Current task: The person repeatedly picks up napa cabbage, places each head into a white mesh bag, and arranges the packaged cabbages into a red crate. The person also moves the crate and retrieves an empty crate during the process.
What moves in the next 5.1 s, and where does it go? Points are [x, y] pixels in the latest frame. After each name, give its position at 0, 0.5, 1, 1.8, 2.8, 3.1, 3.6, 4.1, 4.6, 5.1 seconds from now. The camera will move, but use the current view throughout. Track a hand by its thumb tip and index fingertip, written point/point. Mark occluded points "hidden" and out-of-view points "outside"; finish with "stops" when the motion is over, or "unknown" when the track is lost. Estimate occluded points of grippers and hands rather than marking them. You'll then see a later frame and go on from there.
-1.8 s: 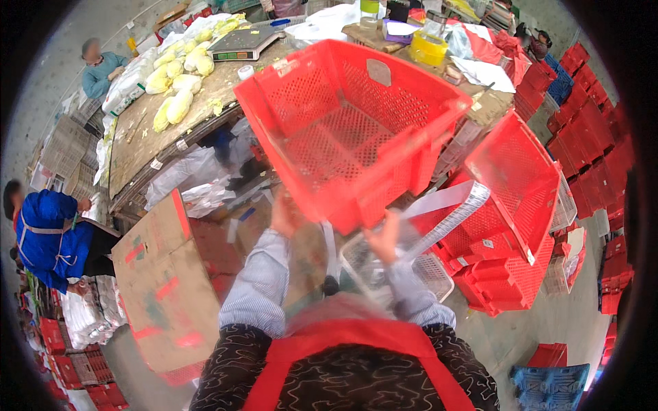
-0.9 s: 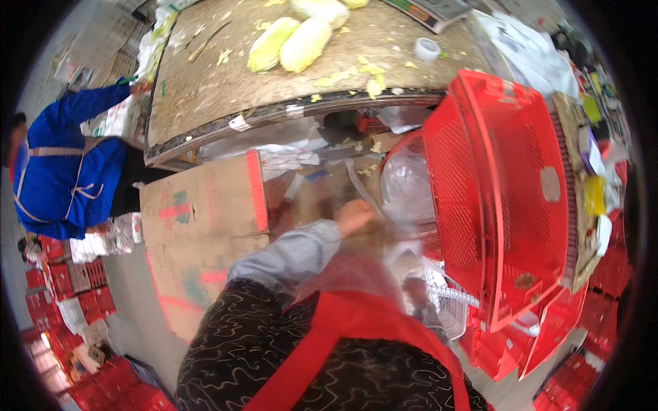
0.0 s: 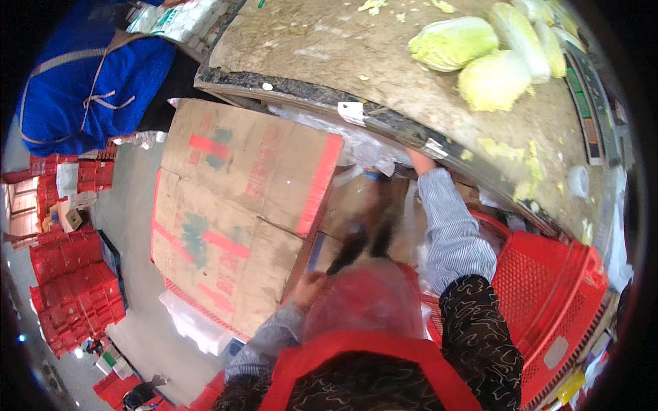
white liner sheet: hidden [414, 371] hidden [494, 347] [541, 347] stops
large pale yellow napa cabbage: [519, 41] [519, 41] [519, 41] [519, 41] [519, 41] [519, 41] [574, 92] [615, 157] [621, 170] [621, 170]
white foam mesh sleeve: hidden hidden hidden hidden hidden hidden hidden [615, 259] hidden [599, 274]
left hand: [324, 277]/[325, 276] [346, 313]/[378, 290] unknown
right hand: [400, 132]/[401, 129] [467, 394]/[464, 383] unknown

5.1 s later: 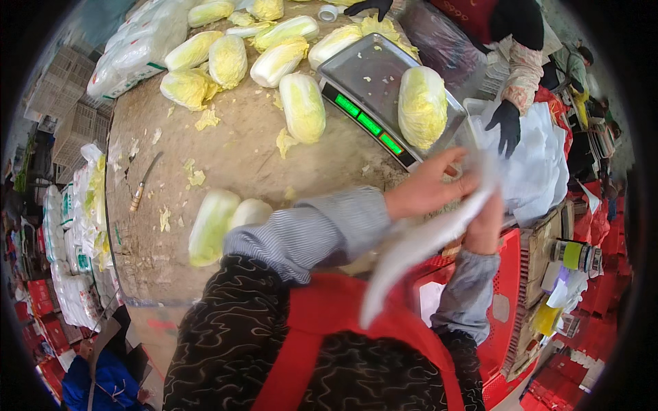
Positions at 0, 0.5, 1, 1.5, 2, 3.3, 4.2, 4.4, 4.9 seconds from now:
large pale yellow napa cabbage: [423, 106] [423, 106] [417, 120] [392, 138] [394, 178] [324, 201] [337, 211] [321, 199] [472, 288]
white foam mesh sleeve: [432, 236] [463, 242] [423, 75] [397, 110] [408, 164] [326, 199] [337, 211] [321, 199] [470, 289]
left hand: [474, 176]/[472, 164] [445, 149]/[448, 156] [387, 77]/[379, 75] [367, 109]/[380, 103] [358, 127]/[380, 123] [330, 188]/[312, 164] [297, 230]/[299, 204] [314, 190]/[322, 187] [400, 258]/[411, 215]
right hand: [488, 168]/[479, 155] [497, 174]/[477, 161] [456, 86]/[437, 81] [445, 89]/[422, 79] [430, 205]/[405, 186] [344, 254]/[366, 232] [346, 269]/[355, 237] [314, 271]/[337, 221] [471, 317]/[465, 300]

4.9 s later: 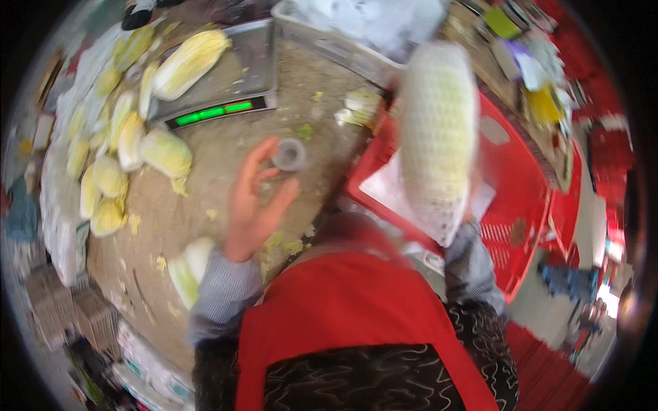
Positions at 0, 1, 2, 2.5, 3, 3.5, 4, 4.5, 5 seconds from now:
large pale yellow napa cabbage: [438, 139] hidden hidden hidden hidden hidden [401, 159] stops
white foam mesh sleeve: [438, 142] hidden hidden hidden hidden hidden [401, 159] stops
greenish napa cabbage: [183, 279] [198, 274] [204, 253] [204, 253] [204, 253] [204, 253] [247, 221] [224, 234] [186, 238]
pale yellow napa cabbage: [202, 259] [202, 259] [211, 228] [183, 264] [181, 266] [179, 269] stops
white foam mesh sleeve: hidden hidden hidden hidden [215, 162] [186, 241] [345, 236] [334, 275] [319, 279]
left hand: [293, 188]/[276, 145] [197, 264]/[182, 264] [177, 218]/[194, 198] [191, 253]/[163, 255] [184, 200]/[148, 177] [143, 225]/[157, 196] [235, 216]/[222, 211] [175, 230]/[199, 202] [147, 239]/[168, 203]
right hand: [460, 166]/[440, 156] [231, 250]/[225, 230] [204, 190]/[208, 169] [358, 35]/[368, 31] [244, 121]/[222, 110] [170, 123]/[163, 110] [263, 193]/[263, 189] [258, 240]/[240, 223] [238, 251]/[229, 236]

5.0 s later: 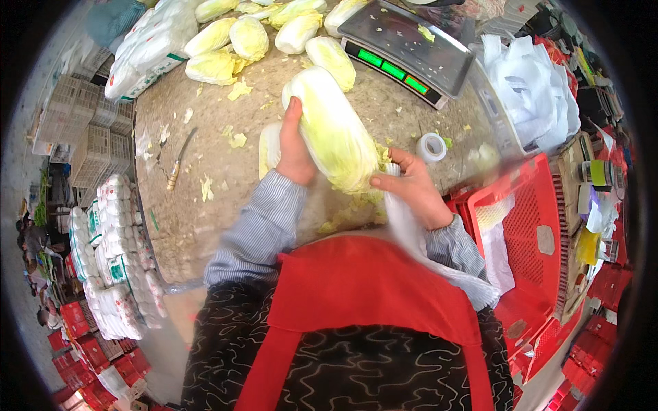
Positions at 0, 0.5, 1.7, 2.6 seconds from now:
greenish napa cabbage: [331, 130] [325, 124] [353, 142] [329, 160]
white foam mesh sleeve: [422, 247] [429, 248] [415, 230] [418, 226]
left hand: [291, 100]/[329, 94] [281, 94]/[314, 84] [360, 144]/[355, 111] [314, 140]/[284, 115]
right hand: [374, 177]/[365, 161] [388, 167]/[380, 151] [376, 165]/[373, 136] [382, 165]/[396, 156]

